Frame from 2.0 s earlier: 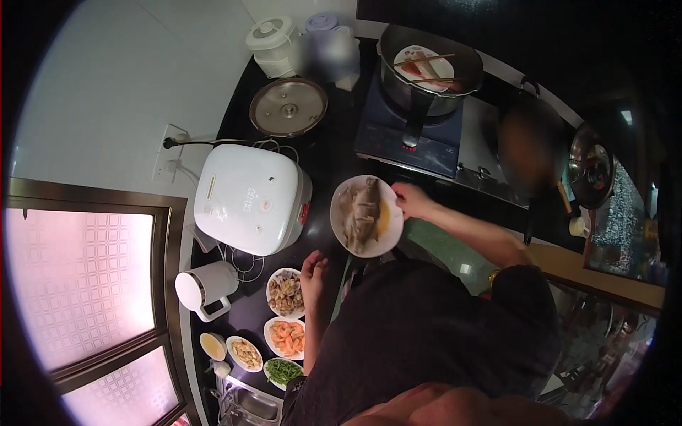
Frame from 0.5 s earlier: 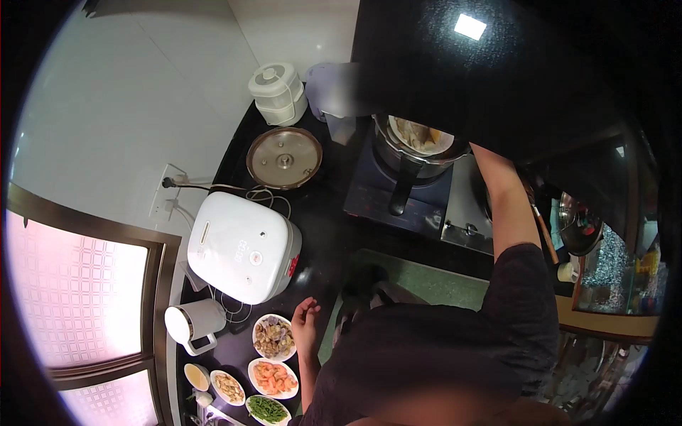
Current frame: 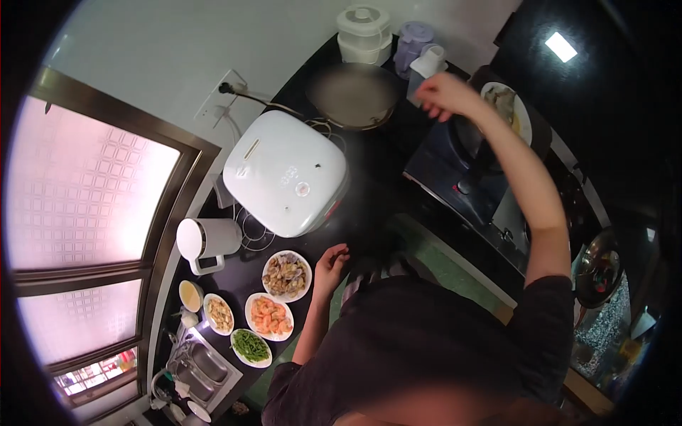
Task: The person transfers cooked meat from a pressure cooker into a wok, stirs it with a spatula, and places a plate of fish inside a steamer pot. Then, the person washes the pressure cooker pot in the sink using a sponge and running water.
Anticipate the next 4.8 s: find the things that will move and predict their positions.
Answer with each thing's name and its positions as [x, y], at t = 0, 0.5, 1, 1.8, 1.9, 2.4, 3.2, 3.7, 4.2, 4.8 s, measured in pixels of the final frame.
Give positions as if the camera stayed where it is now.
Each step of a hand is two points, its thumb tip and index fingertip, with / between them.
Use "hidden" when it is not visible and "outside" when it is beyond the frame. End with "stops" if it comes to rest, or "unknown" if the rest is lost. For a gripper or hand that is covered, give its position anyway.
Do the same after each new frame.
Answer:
steel pot lid with black handle: [353, 96] [353, 100] [355, 78] [522, 119] [519, 120] [518, 122] [526, 141] stops
left hand: [343, 256]/[344, 246] [311, 279]/[311, 269] [317, 272]/[317, 262] [339, 270]/[341, 258] [340, 270]/[341, 259] [342, 270]/[344, 259] [392, 283]/[395, 274] [446, 320]/[446, 312] [449, 337]/[449, 327] [358, 405]/[351, 400]
right hand: [419, 96]/[418, 99] [393, 135]/[399, 131] [364, 141]/[372, 142] [525, 174]/[524, 188] [523, 174]/[521, 187] [516, 176]/[511, 189] [553, 263]/[553, 251] [552, 243]/[548, 238] [575, 371]/[572, 381] outside

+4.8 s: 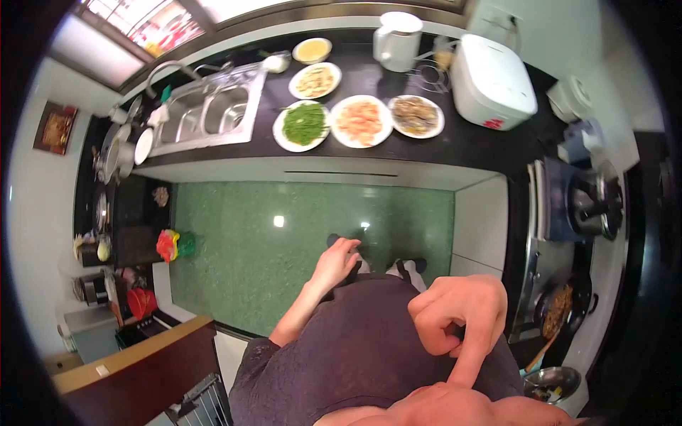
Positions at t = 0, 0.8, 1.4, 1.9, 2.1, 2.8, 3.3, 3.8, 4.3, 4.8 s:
aluminum pressure cooker pot: [119, 158] [119, 158] [119, 158] [119, 158] [119, 158] [112, 146] [155, 115] [164, 120] [175, 112] [167, 109]
left hand: [357, 256]/[358, 243] [208, 262]/[206, 258] [155, 209]/[154, 207] [120, 183]/[119, 181] [114, 181]/[113, 181] [106, 163]/[108, 164] [138, 137]/[137, 139] [131, 140]/[135, 144] [145, 141]/[151, 138] [139, 137]/[140, 131]
right hand: [458, 356]/[448, 391] [175, 153]/[172, 156] [194, 116]/[189, 115] [185, 114]/[187, 113] [179, 120]/[180, 117] [202, 84]/[205, 82] [209, 94]/[211, 91] [181, 88]/[190, 92] [187, 96]/[193, 95] [165, 100]/[167, 95]

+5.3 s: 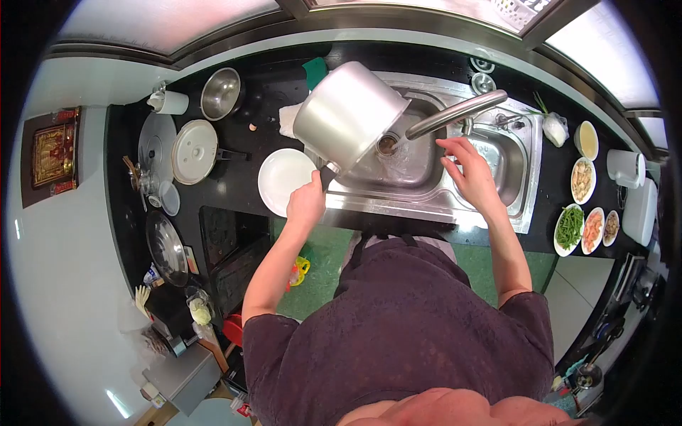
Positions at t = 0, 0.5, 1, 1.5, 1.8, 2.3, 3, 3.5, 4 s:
aluminum pressure cooker pot: [351, 115] [373, 150] [374, 145] stops
green scouring sponge: [314, 71] [314, 71] [314, 71] [315, 73] [325, 77] [388, 129] [377, 145] [395, 164] [393, 120]
left hand: [320, 192]/[314, 177] [354, 202]/[345, 197] [360, 192]/[354, 197] [365, 190]/[361, 189] [365, 190]/[361, 188] [359, 187]/[352, 187] [366, 181]/[355, 185] [371, 178]/[357, 180] [372, 180]/[359, 181]
right hand: [445, 161]/[443, 146] [416, 133]/[421, 128] [403, 132]/[405, 131] [318, 85]/[325, 80] [327, 86]/[334, 87] [387, 135]/[393, 133] [379, 144]/[380, 136] [396, 165]/[397, 165] [401, 124]/[398, 117]

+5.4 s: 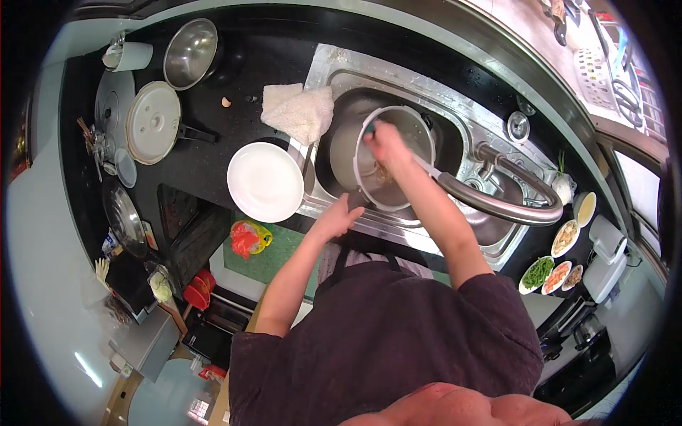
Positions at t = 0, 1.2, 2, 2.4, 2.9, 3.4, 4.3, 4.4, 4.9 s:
aluminum pressure cooker pot: [386, 157] [389, 154] [388, 148] [398, 155] stops
green scouring sponge: [372, 130] [383, 151] hidden hidden [378, 126] [378, 126] [379, 126] [370, 143] [431, 156]
left hand: [362, 210]/[350, 204] [362, 207]/[352, 199] [351, 195]/[336, 178] [360, 199]/[343, 185] [367, 204]/[359, 200] [366, 203]/[355, 194] [365, 205]/[346, 186] [366, 205]/[346, 186] [361, 201]/[345, 185]
right hand: [371, 122]/[365, 119] [387, 148]/[386, 143] [364, 145]/[361, 139] [377, 165]/[380, 165] [374, 138]/[373, 132] [354, 158]/[351, 162] [370, 121]/[377, 126] [355, 157]/[369, 147] [435, 156]/[433, 152]

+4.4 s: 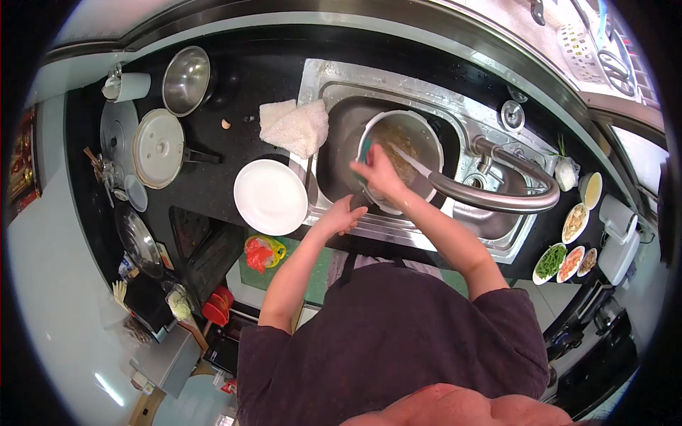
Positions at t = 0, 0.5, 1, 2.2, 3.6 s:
aluminum pressure cooker pot: [399, 161] [395, 160] [391, 161] [394, 163] [379, 176]
green scouring sponge: [365, 150] [429, 156] [420, 140] hidden [457, 191]
left hand: [368, 210]/[348, 194] [363, 207]/[347, 193] [358, 208]/[346, 195] [370, 212]/[363, 206] [371, 245]/[360, 246]
right hand: [352, 165]/[365, 154] [433, 155]/[431, 152] [433, 142]/[420, 128] [360, 170]/[362, 169] [460, 191]/[453, 187]

